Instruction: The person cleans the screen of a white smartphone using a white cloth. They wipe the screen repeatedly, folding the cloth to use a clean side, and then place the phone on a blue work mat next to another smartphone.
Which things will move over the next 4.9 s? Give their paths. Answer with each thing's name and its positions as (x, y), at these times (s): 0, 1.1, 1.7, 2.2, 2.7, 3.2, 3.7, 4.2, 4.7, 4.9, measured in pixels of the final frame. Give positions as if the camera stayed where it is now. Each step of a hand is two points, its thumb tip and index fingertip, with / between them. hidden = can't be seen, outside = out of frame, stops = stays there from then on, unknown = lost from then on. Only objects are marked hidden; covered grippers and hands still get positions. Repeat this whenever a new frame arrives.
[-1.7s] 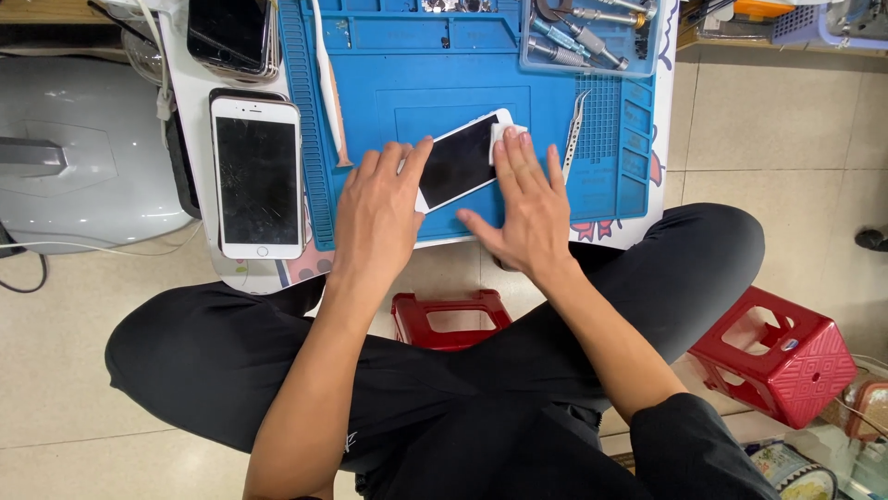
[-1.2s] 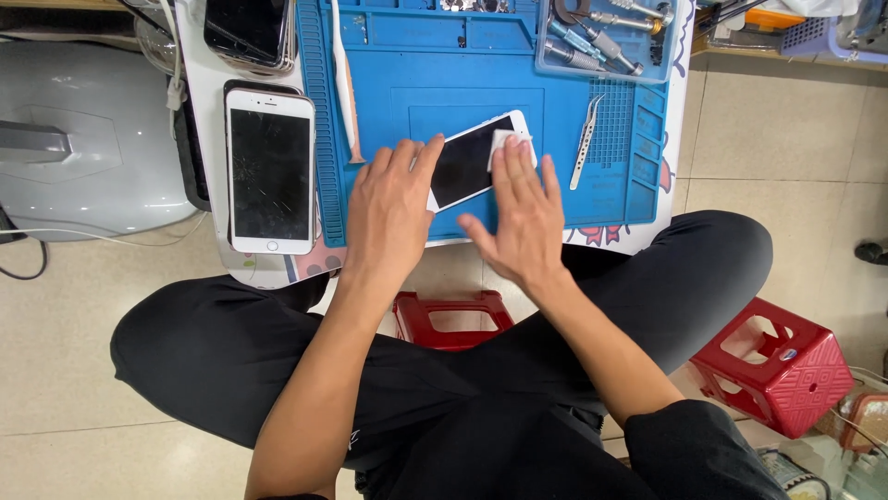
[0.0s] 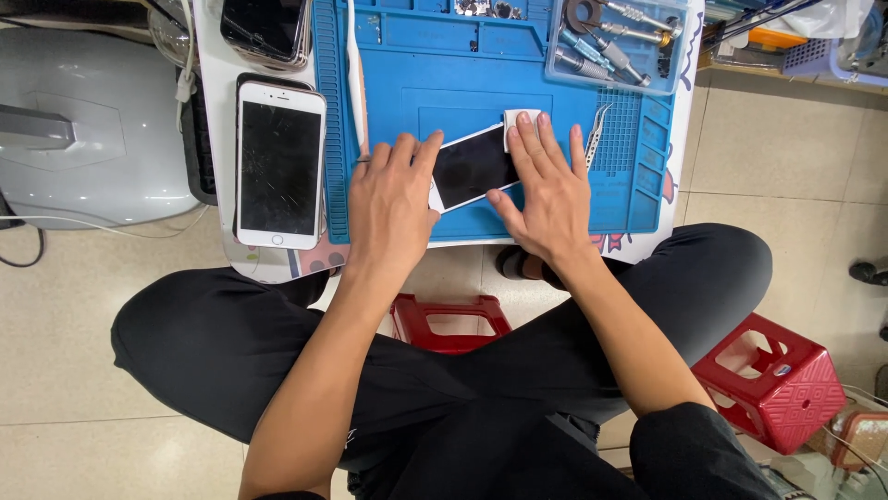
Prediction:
small white cloth: (522, 128) (525, 134) (479, 180) (522, 153) (484, 175) (489, 185) (525, 144) (494, 138) (490, 129) (514, 172)
right hand: (483, 190)/(507, 127) (476, 202)/(510, 135) (451, 259)/(465, 186) (479, 211)/(509, 152) (440, 252)/(467, 181) (454, 254)/(478, 188) (474, 209)/(514, 142) (443, 217)/(479, 141) (450, 205)/(478, 131) (476, 244)/(502, 176)

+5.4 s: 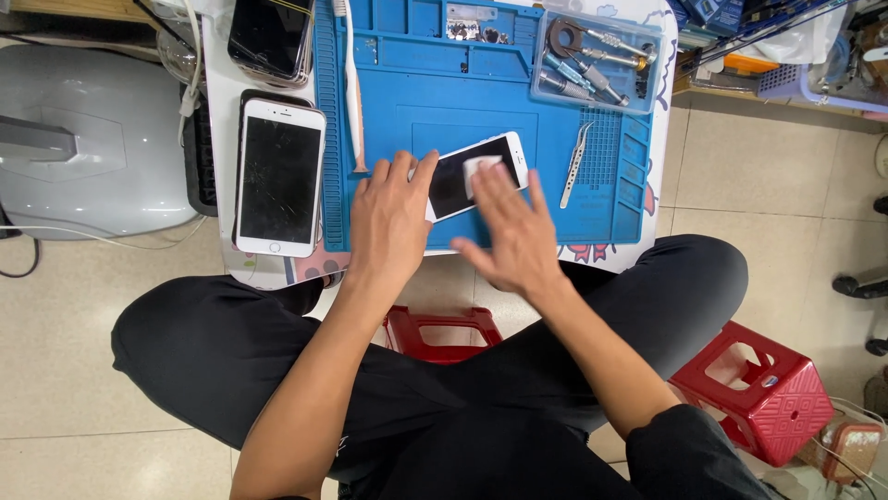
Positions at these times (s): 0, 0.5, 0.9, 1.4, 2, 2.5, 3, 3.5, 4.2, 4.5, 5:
small white cloth: (481, 172) (466, 167) (446, 180) (472, 179) (505, 162) (470, 145) (478, 139) (468, 157) (513, 165) (452, 199) (464, 185)
right hand: (442, 242)/(468, 174) (428, 238)/(452, 168) (425, 243)/(433, 186) (450, 228)/(459, 181) (467, 220)/(492, 164) (439, 220)/(457, 148) (447, 198)/(465, 140) (418, 225)/(450, 160) (478, 221)/(500, 167) (427, 260)/(439, 204) (437, 245)/(452, 188)

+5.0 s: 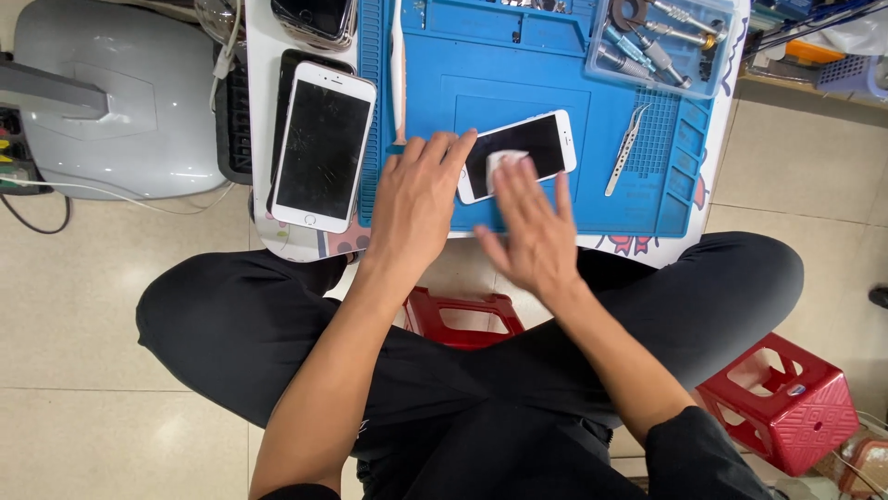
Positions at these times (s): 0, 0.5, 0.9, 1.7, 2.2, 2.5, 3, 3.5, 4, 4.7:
small white cloth: (505, 167) (491, 129) (478, 134) (465, 146) (475, 161) (475, 182) (496, 175) (492, 163) (553, 143) (507, 173)
left hand: (441, 201)/(469, 139) (443, 209)/(435, 154) stops
right hand: (472, 228)/(492, 169) (443, 203)/(478, 131) (441, 199)/(462, 137) (452, 206)/(451, 154) (460, 221)/(457, 172) (465, 239)/(460, 193) (467, 235)/(481, 180) (465, 226)/(478, 166) (518, 189)/(539, 140) (476, 229)/(494, 174)

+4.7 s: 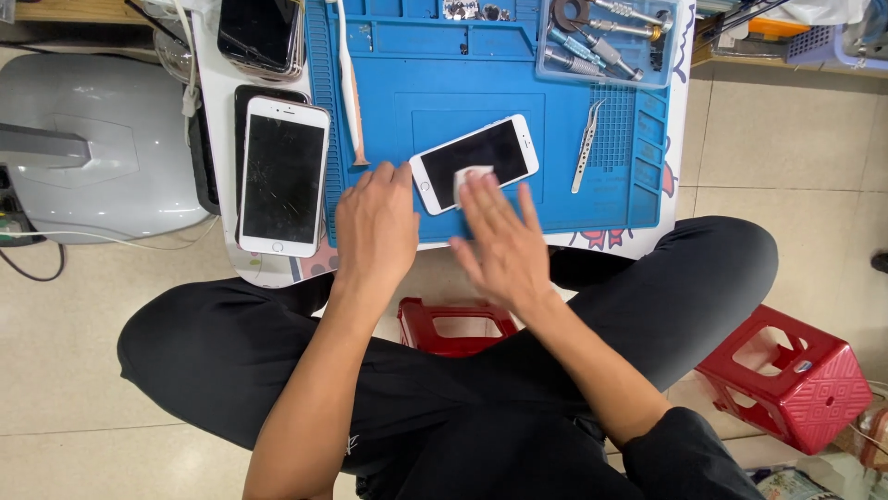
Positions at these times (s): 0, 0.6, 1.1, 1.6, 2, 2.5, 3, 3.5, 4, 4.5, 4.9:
white smartphone: (475, 164) (472, 165) (475, 165) (478, 166) (482, 164) (485, 158) (489, 164) (472, 150) (481, 151) outside outside
small white cloth: (472, 182) (529, 161) (545, 150) (556, 154) (629, 66) (631, 64) (636, 63) stops
left hand: (408, 219)/(402, 175) (427, 233)/(401, 165) (441, 221)/(418, 153) (438, 225)/(424, 155) (448, 211)/(446, 148) (467, 205)/(447, 129) (483, 208)/(441, 151) (463, 188)/(423, 160) (450, 193)/(454, 126) (288, 10)/outside (307, 33)/outside
right hand: (447, 240)/(459, 184) (499, 209)/(515, 164) (542, 165)/(535, 158) (558, 145)/(548, 140) (648, 65)/(645, 52) (647, 66)/(642, 64) (634, 67)/(645, 49) (645, 68)/(655, 51) (639, 73)/(649, 54) (639, 80)/(652, 56) (635, 85)/(648, 62)

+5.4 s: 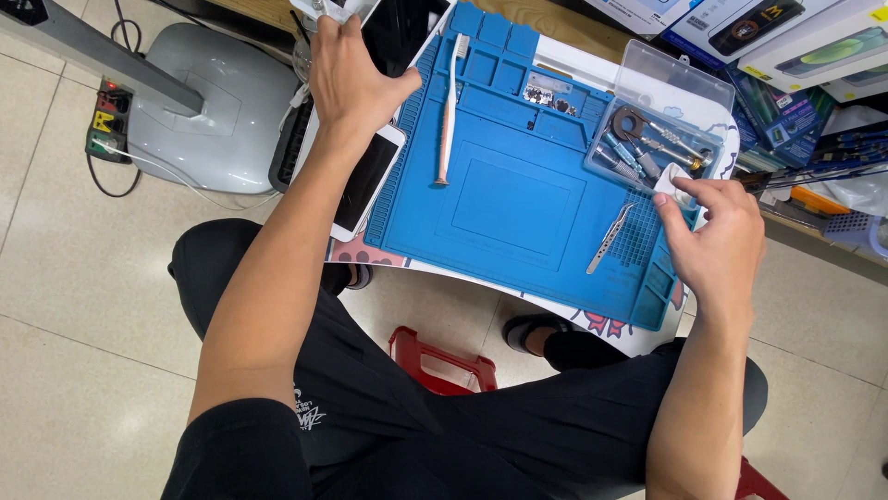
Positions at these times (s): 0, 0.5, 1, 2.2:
white smartphone: (397, 31) (389, 31) (382, 41) (382, 41)
white smartphone with cracked screen: (365, 182) (365, 182) (359, 165) (338, 137)
left hand: (415, 69)/(358, 21) (419, 66)/(344, 7) (381, 209)/(323, 152) (368, 173)/(305, 137)
right hand: (661, 195)/(675, 181) (655, 199)/(668, 184) (646, 201)/(659, 186) (625, 205)/(641, 187)

